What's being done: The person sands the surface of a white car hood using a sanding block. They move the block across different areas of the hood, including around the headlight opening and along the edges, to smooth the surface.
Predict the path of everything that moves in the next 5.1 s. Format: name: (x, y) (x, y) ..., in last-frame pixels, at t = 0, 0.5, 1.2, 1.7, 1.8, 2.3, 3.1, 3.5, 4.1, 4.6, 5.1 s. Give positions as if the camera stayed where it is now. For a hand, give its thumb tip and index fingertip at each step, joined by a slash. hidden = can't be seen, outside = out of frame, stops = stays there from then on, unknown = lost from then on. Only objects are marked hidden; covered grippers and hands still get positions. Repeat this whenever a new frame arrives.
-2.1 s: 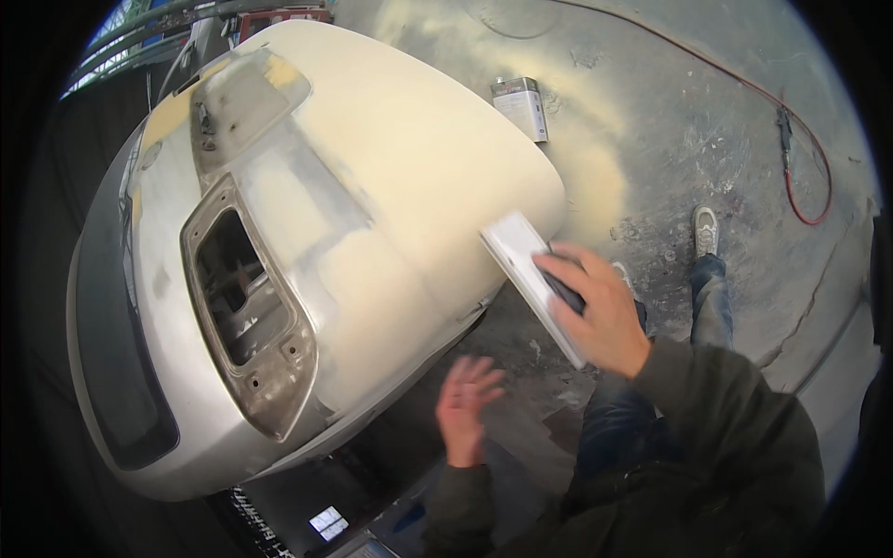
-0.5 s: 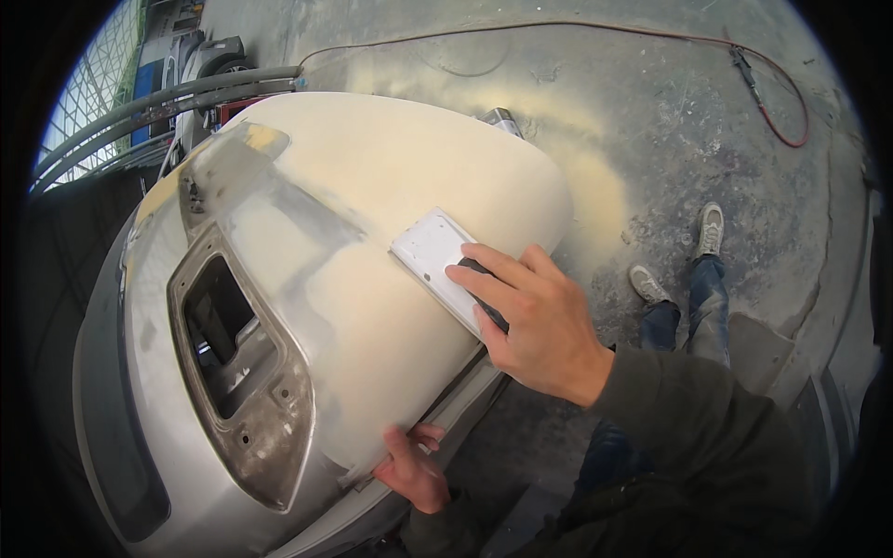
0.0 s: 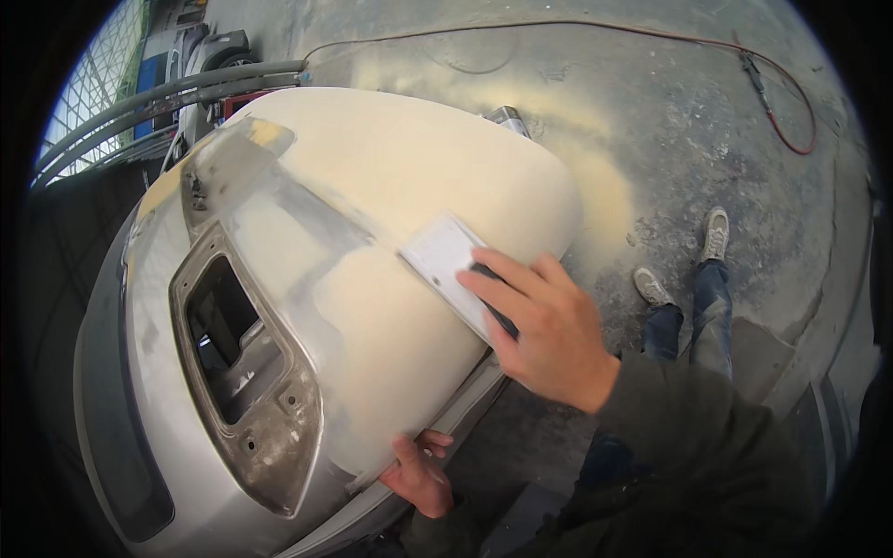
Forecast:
white sanding block with black handle: (465, 282) (528, 316) (442, 256) (430, 237) (459, 274) (483, 293) (458, 268) (455, 262) (492, 312) (508, 341) (534, 363)
white car hood panel (tailgate) with filler patches: (272, 265) (282, 239) (254, 222) (253, 216) (251, 225) (270, 233) (276, 261) (282, 269) (293, 269) (293, 273) (295, 264)
left hand: (390, 436)/(389, 412) (390, 448)/(381, 421) (408, 460)/(393, 430) (408, 451)/(396, 422) (407, 452)/(395, 423) (400, 447)/(383, 421) (374, 432)/(400, 419) (371, 428)/(397, 410) (369, 426)/(400, 409) (363, 427)/(399, 410) (361, 428)/(396, 409)
right hand: (493, 313)/(466, 277) (555, 353)/(535, 317) (487, 290)/(443, 251) (480, 282)/(440, 249) (502, 307)/(464, 273) (519, 336)/(485, 299) (496, 310)/(467, 276) (496, 311)/(473, 277) (508, 351)/(498, 325) (513, 366)/(508, 346) (539, 390)/(536, 372)

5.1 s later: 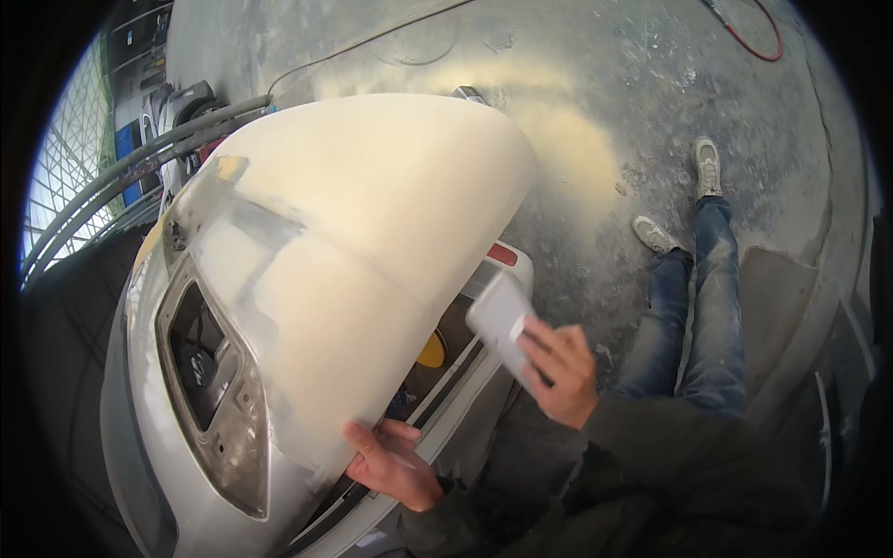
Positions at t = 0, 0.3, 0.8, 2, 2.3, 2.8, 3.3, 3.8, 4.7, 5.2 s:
white sanding block with black handle: (516, 332) (462, 239) (429, 279) (548, 200) (465, 302) (450, 283) (493, 302) (453, 271) (366, 276) (342, 245)
white car hood panel (tailgate) with filler patches: (240, 272) (239, 266) (244, 254) (247, 250) (229, 261) (228, 261) (228, 259) (218, 263) (232, 275) (219, 272)
left hand: (330, 426)/(371, 403) (333, 431)/(371, 406) (338, 430)/(379, 414) (330, 432)/(371, 411) (342, 427)/(370, 407) (359, 427)/(375, 411) (357, 429)/(378, 416) (386, 437)/(390, 423) (422, 441)/(432, 431) (415, 432)/(432, 427)
right hand: (530, 361)/(518, 341) (483, 301)/(460, 266) (468, 313)/(446, 286) (553, 210)/(552, 180) (485, 340)/(465, 310) (483, 329)/(457, 305) (521, 338)/(499, 313) (494, 309)/(451, 282) (405, 298)/(352, 273) (388, 261)/(342, 239)

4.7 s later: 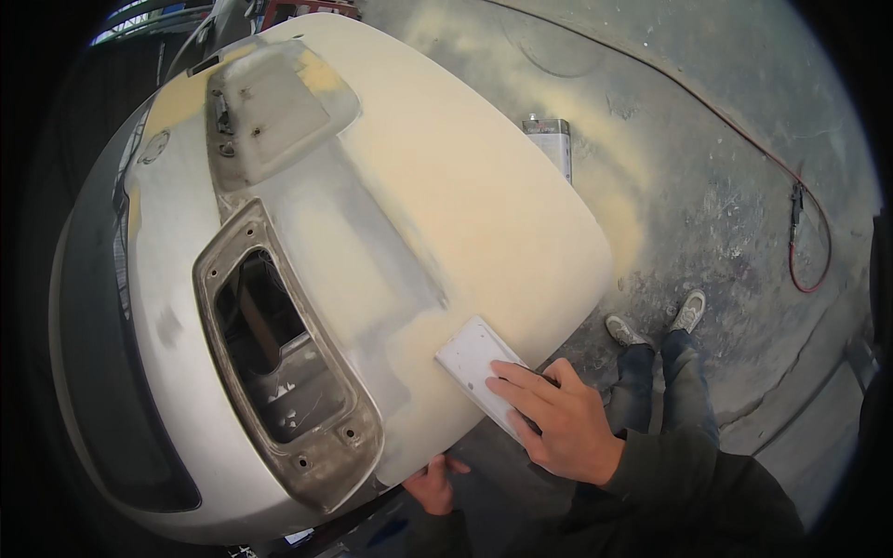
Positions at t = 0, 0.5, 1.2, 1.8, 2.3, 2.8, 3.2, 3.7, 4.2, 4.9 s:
white sanding block with black handle: (495, 377) (479, 333) (464, 390) (434, 434) (437, 432) (520, 396) (484, 370) (459, 369) (409, 334) (347, 226)
white car hood panel (tailgate) with filler patches: (286, 216) (278, 212) (247, 221) (258, 310) (282, 343) (278, 336) (262, 297) (221, 223) (239, 217) (259, 207)
left hand: (434, 450)/(437, 440) (436, 446)/(440, 439) (443, 424)/(446, 420) (354, 460)/(381, 449) (345, 448)/(372, 432) (347, 451)/(373, 433) (355, 454)/(383, 448) (357, 471)/(381, 474) (358, 498)/(377, 490) (368, 500)/(381, 494)
right hand: (516, 405)/(492, 376) (510, 368)/(486, 334) (492, 415)/(468, 392) (454, 447)/(442, 435) (454, 443)/(447, 434) (500, 411)/(508, 399) (486, 395)/(477, 371) (475, 381)/(447, 351) (425, 343)/(387, 316) (372, 253)/(341, 229)

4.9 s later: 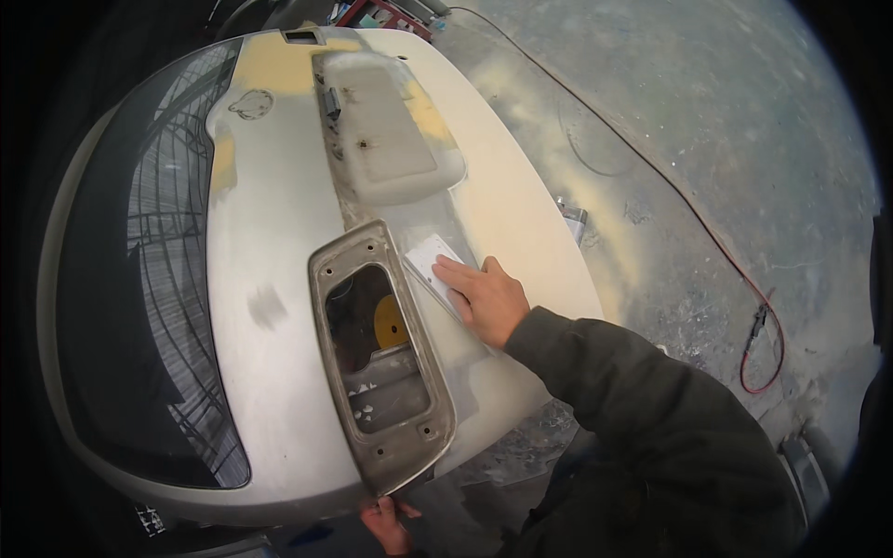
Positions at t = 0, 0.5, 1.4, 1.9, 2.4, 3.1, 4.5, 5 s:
white sanding block with black handle: (446, 276) (445, 287) (475, 370) (478, 352) (449, 276) (630, 349) (687, 406) (690, 380)
white car hood panel (tailgate) with filler patches: (335, 216) (331, 216) (327, 222) (327, 221) (334, 217) (339, 204) (343, 174) (340, 199)
left hand: (378, 497)/(385, 494) (376, 499)/(383, 497) (376, 503)/(390, 502) (377, 502)/(385, 497) (379, 502)/(391, 498) (492, 408)/(467, 372) (589, 413)/(566, 389) (665, 380)/(673, 339)
right hand: (460, 302)/(441, 277) (463, 313)/(440, 288) (492, 389)/(461, 359) (501, 378)/(473, 353) (466, 304)/(443, 281) (632, 352)/(625, 324) (692, 400)/(692, 370) (702, 357)/(678, 343)

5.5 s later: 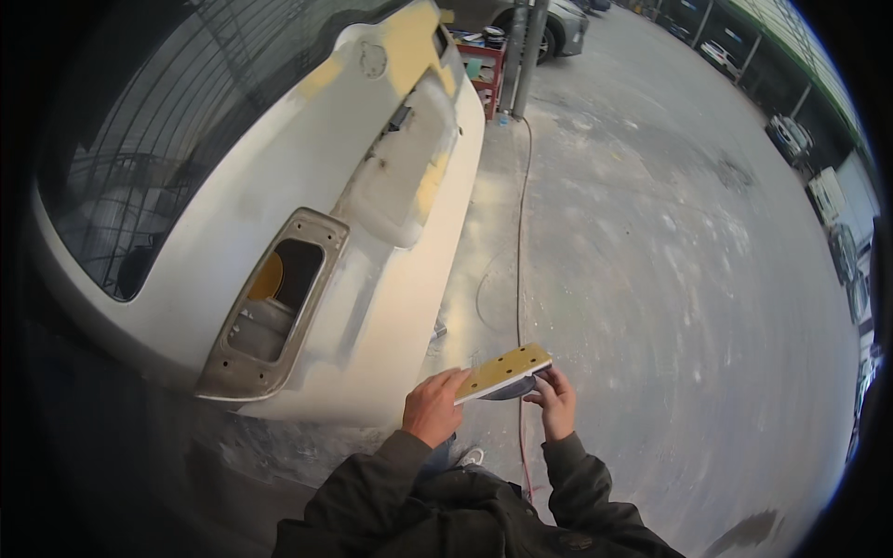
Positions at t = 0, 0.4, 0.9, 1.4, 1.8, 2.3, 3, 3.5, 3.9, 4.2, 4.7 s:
white sanding block with black handle: (502, 375) (478, 330) (471, 250) (433, 193) (428, 196) (438, 191) (433, 201) (430, 217) (451, 170) (435, 228) (429, 248)
left hand: (458, 399)/(466, 371) (449, 352)/(446, 343) (354, 297)/(350, 289) (320, 305)/(298, 305) (332, 309)/(306, 318) (329, 310)/(306, 320) (331, 322)/(307, 336) (292, 377)/(287, 349) (280, 378)/(272, 345) (273, 379)/(269, 344) (304, 329)/(275, 317)
right hand: (536, 384)/(538, 361) (488, 355)/(488, 317) (468, 265)/(477, 244) (425, 201)/(440, 185) (419, 205)/(432, 190) (427, 202)/(439, 188) (427, 206)/(440, 193) (424, 224)/(435, 209) (448, 179)/(453, 168) (433, 236)/(437, 218) (428, 258)/(431, 239)

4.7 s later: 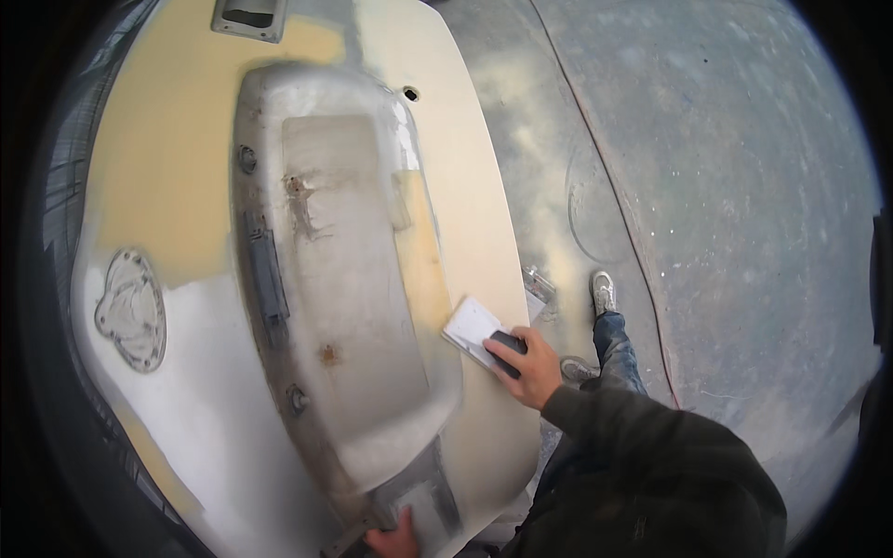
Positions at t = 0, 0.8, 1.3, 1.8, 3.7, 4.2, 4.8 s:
white sanding block with black handle: (488, 343) (491, 369) (490, 391) (493, 357) (480, 413) (481, 346) (463, 274)
left hand: (407, 505)/(375, 501) (395, 497)/(374, 496) (392, 499)/(370, 496) (396, 499)/(374, 495) (388, 501)/(363, 497) (393, 504)/(371, 507) (397, 512)/(364, 514)
right hand: (495, 355)/(484, 332) (498, 379)/(486, 363) (497, 404)/(485, 385) (504, 389)/(491, 369) (490, 433)/(474, 418) (497, 380)/(479, 355) (478, 303)/(463, 275)

